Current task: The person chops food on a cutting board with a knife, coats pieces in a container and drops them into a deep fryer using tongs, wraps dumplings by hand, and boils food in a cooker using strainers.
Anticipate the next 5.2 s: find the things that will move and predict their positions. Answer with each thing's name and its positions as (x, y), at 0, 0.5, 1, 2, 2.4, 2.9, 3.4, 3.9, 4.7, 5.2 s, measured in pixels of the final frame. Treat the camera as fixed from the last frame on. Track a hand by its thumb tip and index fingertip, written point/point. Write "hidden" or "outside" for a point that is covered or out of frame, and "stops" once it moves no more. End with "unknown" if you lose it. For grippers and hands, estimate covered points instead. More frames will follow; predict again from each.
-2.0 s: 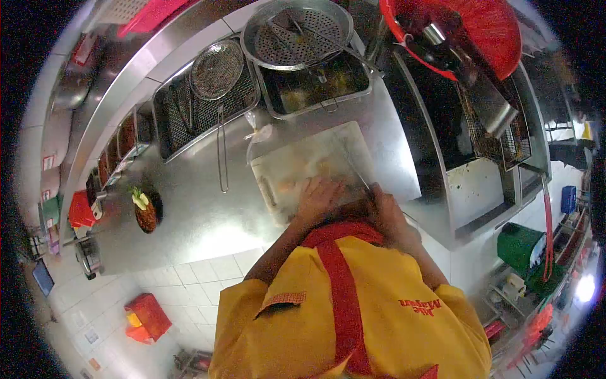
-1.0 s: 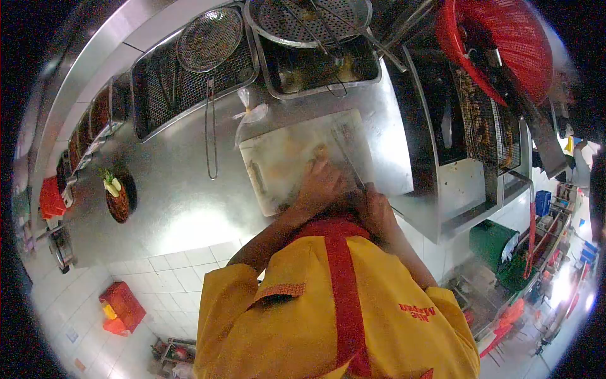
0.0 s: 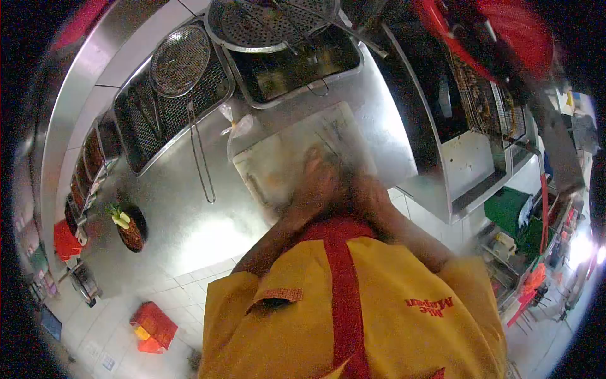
black-handled kitchen knife: (347, 165) (347, 178) (345, 178) (351, 186) (347, 177) (361, 162) (369, 172) (372, 194) (338, 180) (344, 181)
reddish fried chicken piece: hidden hidden hidden hidden hidden (338, 152) (346, 161) stops
fried chicken chunk: (313, 152) (313, 152) (313, 152) (313, 152) (313, 152) (313, 152) (319, 157) (306, 156) (288, 154) (288, 154)
left hand: (339, 178)/(335, 169) (340, 192)/(337, 187) (338, 189)/(334, 186) (342, 191)/(341, 181) (341, 185)/(336, 174) (333, 184)/(330, 176) (337, 173)/(337, 167) (327, 177)/(327, 162) (330, 191)/(324, 183) (325, 193)/(326, 182)
right hand: (357, 186)/(360, 176) (360, 202)/(366, 185) (359, 204)/(363, 185) (357, 212)/(366, 202) (354, 200)/(359, 187) (352, 171)/(352, 167) (365, 184)/(366, 180) (377, 208)/(381, 203) (350, 207)/(352, 195) (352, 203)/(362, 187)

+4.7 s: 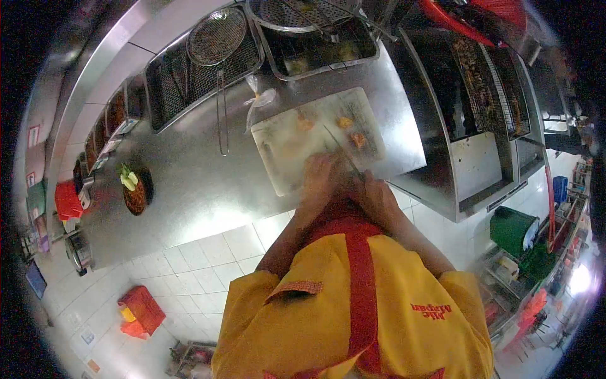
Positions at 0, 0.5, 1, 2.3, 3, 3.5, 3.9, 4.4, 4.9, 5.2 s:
black-handled kitchen knife: (349, 161) (354, 163) (355, 171) (371, 176) (381, 183) (370, 175) (369, 170) (355, 168) (361, 159) (357, 162)
fried chicken chunk: (305, 121) (305, 121) (305, 121) (305, 121) (305, 121) (304, 127) (322, 157) stops
left hand: (341, 167)/(336, 157) (336, 170)/(337, 158) (342, 171)/(340, 164) (350, 162)/(343, 152) (338, 151)/(335, 139) (315, 133)/(311, 122) (332, 167)/(331, 153) (330, 169)/(325, 154) (321, 169)/(322, 151) (321, 166)/(321, 149)
right hand: (358, 189)/(362, 178) (361, 184)/(372, 171) (366, 187)/(371, 177) (382, 194)/(387, 184) (397, 208)/(404, 202) (382, 193)/(386, 186) (375, 185)/(383, 182) (361, 181)/(373, 174) (363, 170)/(374, 163) (361, 172)/(373, 166)

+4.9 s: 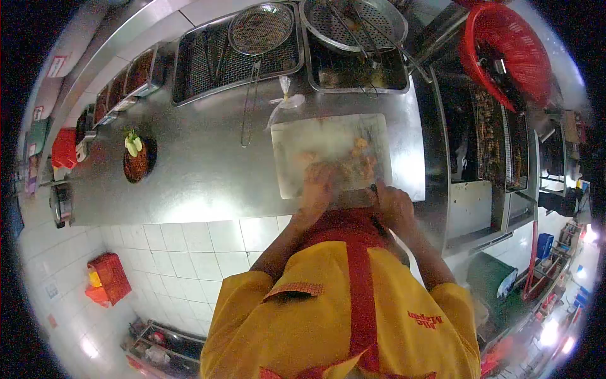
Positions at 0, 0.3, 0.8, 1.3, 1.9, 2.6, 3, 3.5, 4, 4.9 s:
black-handled kitchen knife: (369, 182) (365, 184) (358, 185) (354, 190) (353, 193) (361, 206) (357, 192) (341, 199) (338, 198) (336, 193)
fried chicken chunk: (306, 157) (306, 157) (306, 157) (306, 157) (306, 157) (303, 158) (301, 158) (316, 178) stops
left hand: (329, 182)/(334, 166) (330, 179)/(334, 164) (331, 179)/(336, 165) (332, 187)/(337, 174) (344, 185)/(345, 173) (338, 174)/(340, 162) (308, 171)/(311, 152) (320, 186)/(313, 172) (317, 185)/(314, 176) (315, 184)/(317, 178)
right hand: (369, 192)/(381, 188) (367, 194)/(378, 190) (363, 199)/(370, 187) (359, 208)/(368, 196) (354, 209)/(364, 197) (363, 224)/(372, 217) (359, 214)/(368, 209) (342, 211)/(353, 207) (343, 208)/(354, 206) (340, 213)/(345, 200)

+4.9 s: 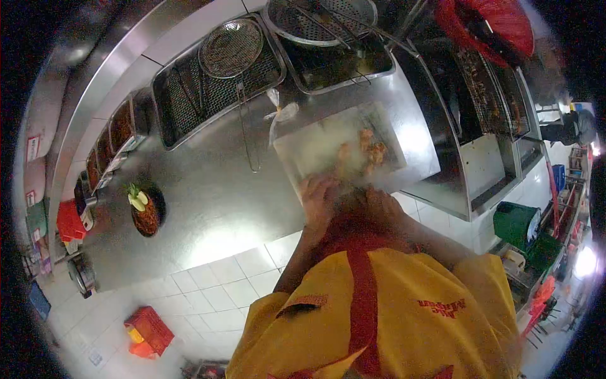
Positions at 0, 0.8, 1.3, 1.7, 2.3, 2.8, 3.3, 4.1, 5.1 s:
black-handled kitchen knife: (356, 189) (365, 198) (396, 188) (405, 169) (404, 155) (405, 150) (397, 167) (383, 182) (377, 184)
left hand: (334, 187)/(334, 180) (340, 187)/(334, 181) (340, 177)/(333, 167) (366, 172)/(367, 161) (323, 146)/(318, 139) (372, 169)/(381, 152) (370, 176)/(364, 164) (361, 189)/(362, 179) (359, 187)/(359, 173)
right hand: (366, 208)/(367, 194) (377, 215)/(380, 202) (403, 213)/(408, 210) (410, 187)/(416, 180) (406, 169)/(411, 168) (404, 161)/(408, 160) (404, 185)/(407, 178) (395, 202)/(399, 194) (387, 202)/(392, 192)

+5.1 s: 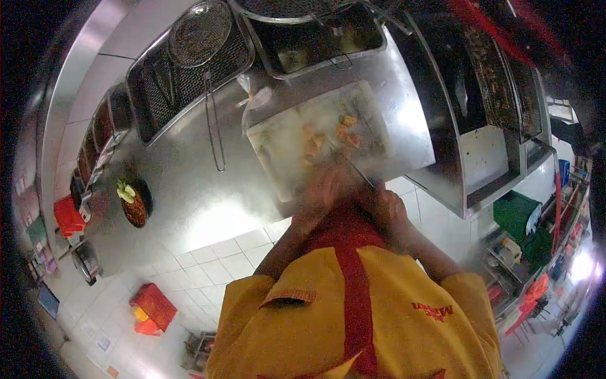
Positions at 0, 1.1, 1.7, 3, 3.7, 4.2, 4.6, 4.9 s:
black-handled kitchen knife: (361, 175) (366, 180) (366, 189) (360, 184) (363, 195) (361, 189) (360, 181) (361, 186)
left hand: (340, 179)/(341, 164) (353, 179)/(347, 157) (355, 186)/(349, 165) (346, 176)/(344, 172) (346, 178)/(345, 169) (345, 170)/(341, 166) (343, 168)/(341, 165) (347, 164)/(343, 165)
right hand: (371, 196)/(378, 184) (377, 197)/(380, 186) (371, 208)/(379, 196) (365, 214)/(374, 199) (362, 230)/(375, 215) (358, 217)/(364, 200) (366, 207)/(373, 194) (368, 209)/(377, 199)

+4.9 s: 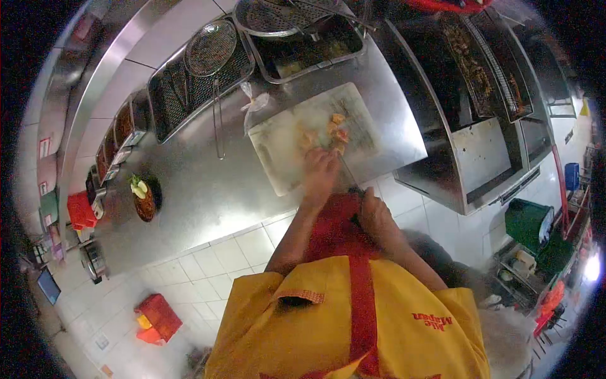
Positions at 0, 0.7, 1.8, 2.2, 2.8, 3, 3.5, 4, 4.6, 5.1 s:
black-handled kitchen knife: (352, 180) (391, 190) (360, 141) (364, 134) (346, 136) (349, 139) (353, 136) (338, 154) (304, 168) (307, 168)
left hand: (336, 157)/(332, 158) (342, 152)/(343, 139) (345, 164)/(344, 151) (341, 168)/(344, 160) (320, 156)/(325, 160) (320, 154)/(324, 156) (320, 153)/(315, 141) (299, 166)/(292, 153) (292, 174)/(288, 167) (293, 176)/(289, 170)
right hand: (360, 202)/(369, 193) (391, 208)/(398, 207) (355, 156)/(363, 149) (350, 160)/(355, 152) (328, 162)/(335, 163) (331, 166)/(335, 168) (345, 159)/(349, 152) (334, 171)/(345, 168) (316, 188)/(324, 178) (318, 186)/(326, 171)

